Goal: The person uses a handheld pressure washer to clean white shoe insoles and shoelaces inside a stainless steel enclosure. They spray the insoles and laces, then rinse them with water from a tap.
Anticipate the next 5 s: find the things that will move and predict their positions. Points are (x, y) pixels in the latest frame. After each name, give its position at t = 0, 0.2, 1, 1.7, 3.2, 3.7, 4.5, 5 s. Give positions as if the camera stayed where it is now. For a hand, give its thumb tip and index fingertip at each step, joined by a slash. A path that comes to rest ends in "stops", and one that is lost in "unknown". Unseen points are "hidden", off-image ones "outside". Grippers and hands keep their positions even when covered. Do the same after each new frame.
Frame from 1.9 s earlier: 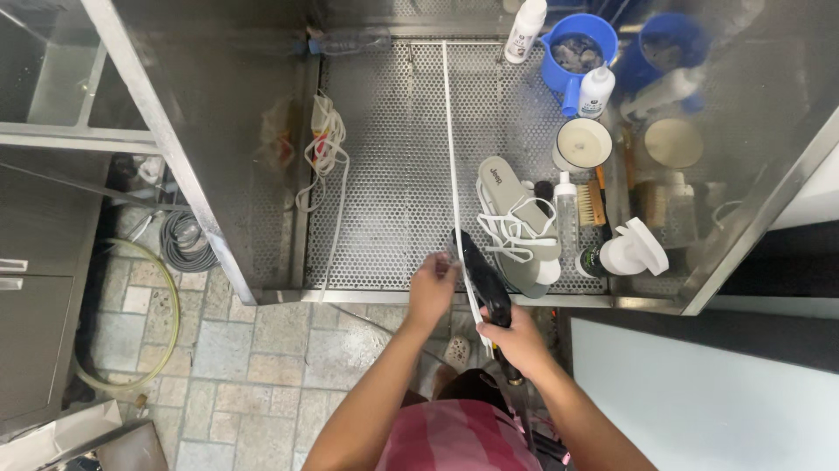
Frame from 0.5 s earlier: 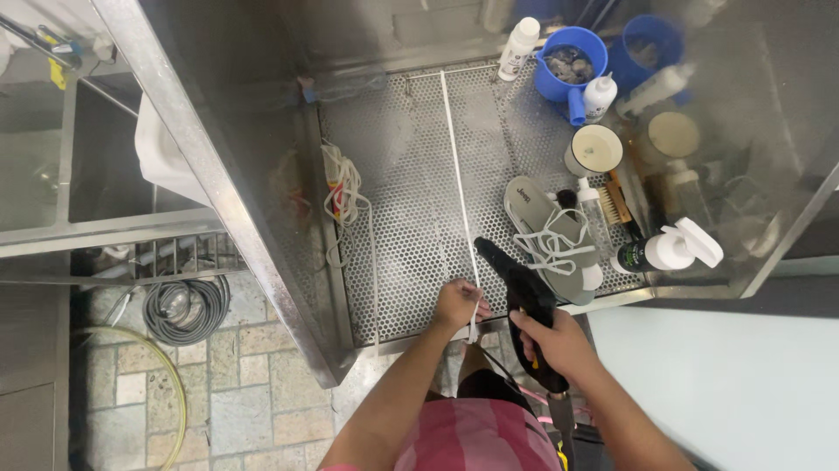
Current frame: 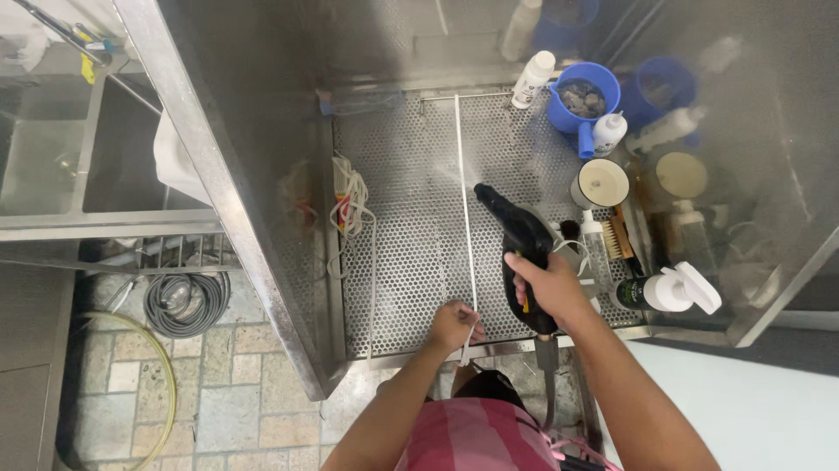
black spray gun with yellow trigger: (524, 235) (530, 204) (529, 175) (572, 238) (517, 228) (534, 150) (543, 245) (525, 216)
white shoelace: (467, 216) (464, 215) (464, 218) (457, 207) (448, 211) (449, 207) (441, 204) (445, 217)
left hand: (476, 313)/(476, 317) (474, 315)/(475, 318) (472, 319)/(473, 322) (463, 227)/(451, 216) (447, 283)/(455, 267) (448, 285)/(453, 270) (449, 246)/(445, 221) (444, 261)/(448, 241)
right hand: (510, 257)/(514, 270) (516, 228)/(519, 241) (512, 199)/(516, 208) (558, 275)/(555, 278) (503, 256)/(512, 271) (515, 186)/(516, 197) (528, 277)/(530, 291) (510, 248)/(519, 269)

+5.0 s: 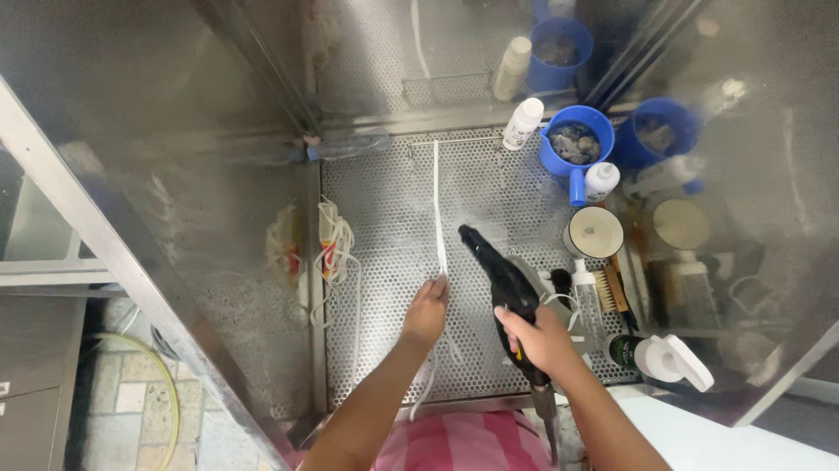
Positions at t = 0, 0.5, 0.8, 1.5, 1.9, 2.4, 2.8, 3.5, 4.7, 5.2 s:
black spray gun with yellow trigger: (511, 288) (506, 269) (503, 280) stops
white shoelace: (442, 259) (429, 310) (405, 296) (398, 336) (444, 297) (626, 315) (549, 329) hidden hidden hidden
white shoelace: (345, 255) (345, 255) (345, 255) (345, 255) (345, 255) (345, 255) (345, 255) (412, 279) (433, 170) (425, 173)
left hand: (440, 305)/(445, 283) (403, 300)/(412, 302) (361, 283)/(368, 305) (390, 305)/(387, 330) (444, 304)/(452, 295) (394, 309)/(381, 297) (362, 311)/(361, 306) (397, 281)/(404, 259) (422, 225)/(421, 223) (432, 221)/(430, 220)
right hand: (500, 311)/(509, 332) (495, 287)/(496, 290) (494, 301)/(495, 304) (396, 372)/(398, 340) (443, 324)/(440, 321) (721, 325)/(681, 343) (572, 283)/(579, 277) (435, 289)/(438, 287) (469, 155)/(480, 152) (434, 157)/(434, 157)

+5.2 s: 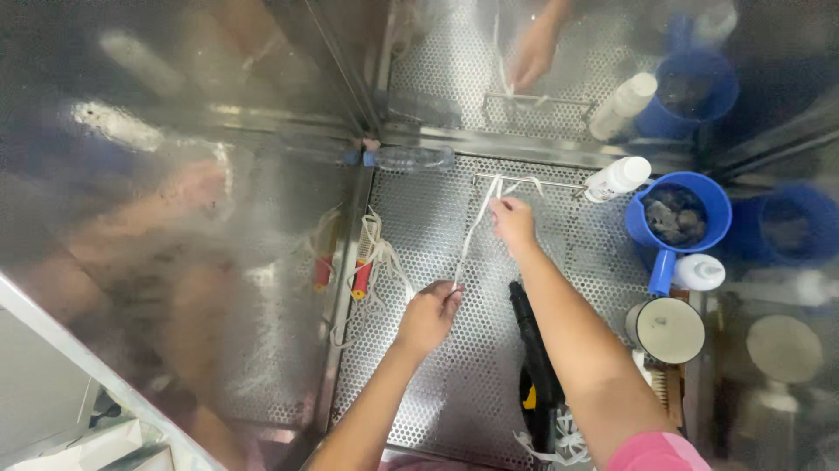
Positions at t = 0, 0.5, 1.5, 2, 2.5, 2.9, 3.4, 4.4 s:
white shoelace: (477, 220) (482, 264) (438, 390) (443, 403) (422, 449) (393, 468) outside (424, 420)
white shoelace: (380, 255) (380, 255) (389, 290) (381, 302) (377, 314) (376, 316) (371, 331) (345, 344)
left hand: (459, 295)/(459, 291) (463, 365)/(458, 358) outside outside outside outside outside outside
right hand: (494, 204)/(494, 203) (496, 330)/(496, 333) outside outside outside outside outside outside

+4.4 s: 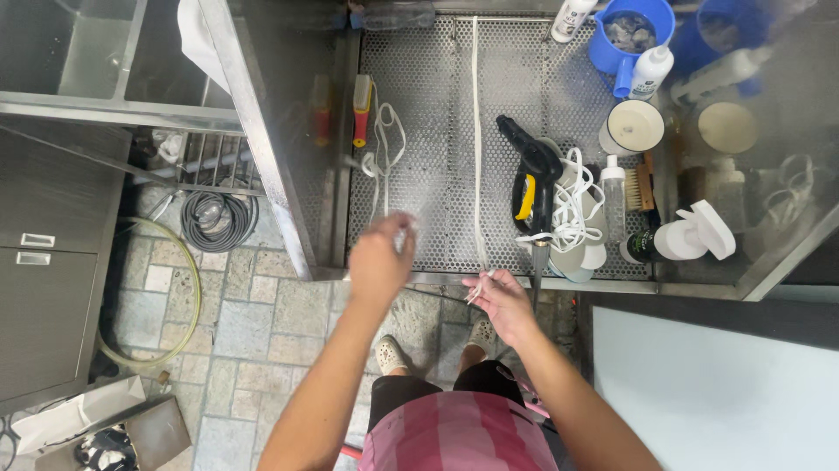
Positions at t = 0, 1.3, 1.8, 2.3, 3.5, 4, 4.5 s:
black spray gun with yellow trigger: (539, 166) (539, 166) (539, 166) (539, 166) outside outside (548, 465)
white shoelace: (477, 164) (471, 189) (471, 185) (466, 180) (475, 201) stops
white shoelace: (384, 170) (378, 154) stops
left hand: (410, 234)/(409, 222) (456, 349)/(462, 346) (464, 348)/(469, 353) (460, 347)/(466, 351) (473, 353)/(479, 354) (487, 354)/(492, 354) (481, 363)/(486, 361)
right hand: (487, 278)/(485, 278) (470, 301)/(460, 302) (491, 288)/(500, 277) (592, 217)/(609, 199) outside outside outside

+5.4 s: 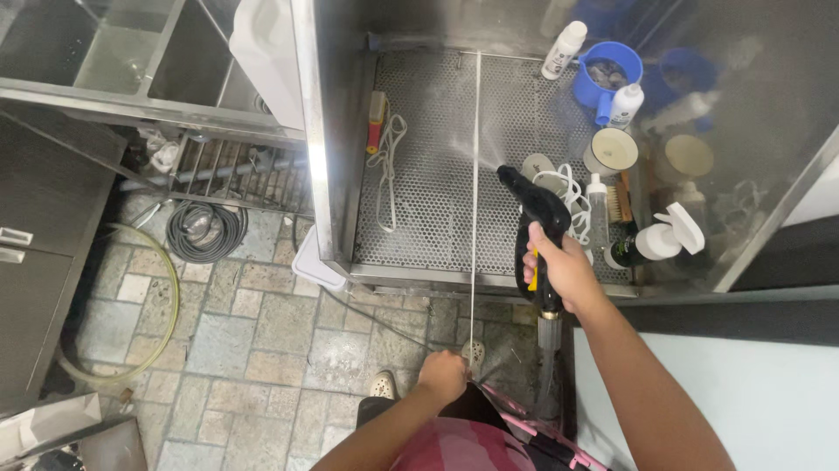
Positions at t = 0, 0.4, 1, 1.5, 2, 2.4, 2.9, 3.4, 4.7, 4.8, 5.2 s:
black spray gun with yellow trigger: (545, 213) (545, 141) (550, 135) (533, 199) (521, 184) (513, 188) (524, 209) stops
white shoelace: (475, 209) (471, 197) (471, 198) (468, 201) (463, 194) (474, 161) (471, 159) (484, 159) (653, 218) (626, 215) (562, 187)
white shoelace: (388, 164) (388, 164) (388, 164) (388, 164) (388, 164) (388, 164) (388, 164) (388, 164) (388, 164) (388, 164) (403, 142)
left hand: (469, 375)/(461, 376) (460, 375)/(460, 376) (458, 376)/(460, 375) (458, 377)/(462, 375) (387, 306)/(387, 306) (434, 222)/(429, 208) (469, 201)/(463, 199) (521, 209)/(522, 203) (455, 153)/(451, 146) (417, 165)/(402, 152) (428, 161)/(421, 162)
right hand: (534, 226)/(532, 247) (532, 150)/(531, 176) (543, 139)/(540, 168) (523, 206)/(525, 230) (522, 179)/(509, 192) (511, 184)/(512, 184) (525, 210)/(548, 194) (493, 228)/(485, 211) (660, 199)/(646, 209) (618, 207)/(612, 212) (551, 187)/(560, 183)

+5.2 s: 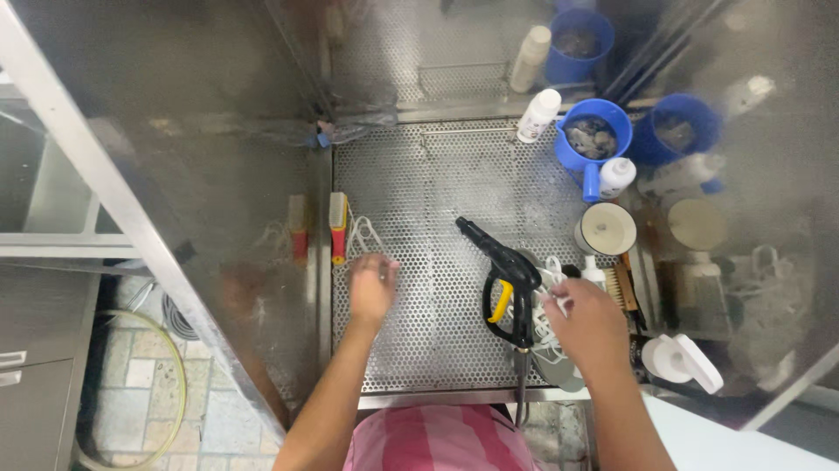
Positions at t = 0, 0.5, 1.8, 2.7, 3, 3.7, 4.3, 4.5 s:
white shoelace: (366, 246) (443, 235) (443, 153) (451, 164) (440, 137) (435, 134) (454, 153) (454, 167)
left hand: (397, 262)/(389, 263) (436, 252)/(429, 237) (414, 203)/(409, 192) (384, 182)/(383, 168) (338, 189)/(336, 171) (389, 205)/(385, 191) (463, 281)/(460, 258) (458, 293)/(462, 277)
right hand: (538, 304)/(550, 292) (462, 194)/(460, 196) (484, 104)/(486, 108) (485, 140)/(485, 144) (501, 111)/(506, 110) (462, 152)/(458, 117) (458, 173)/(466, 172) (484, 183)/(488, 185)

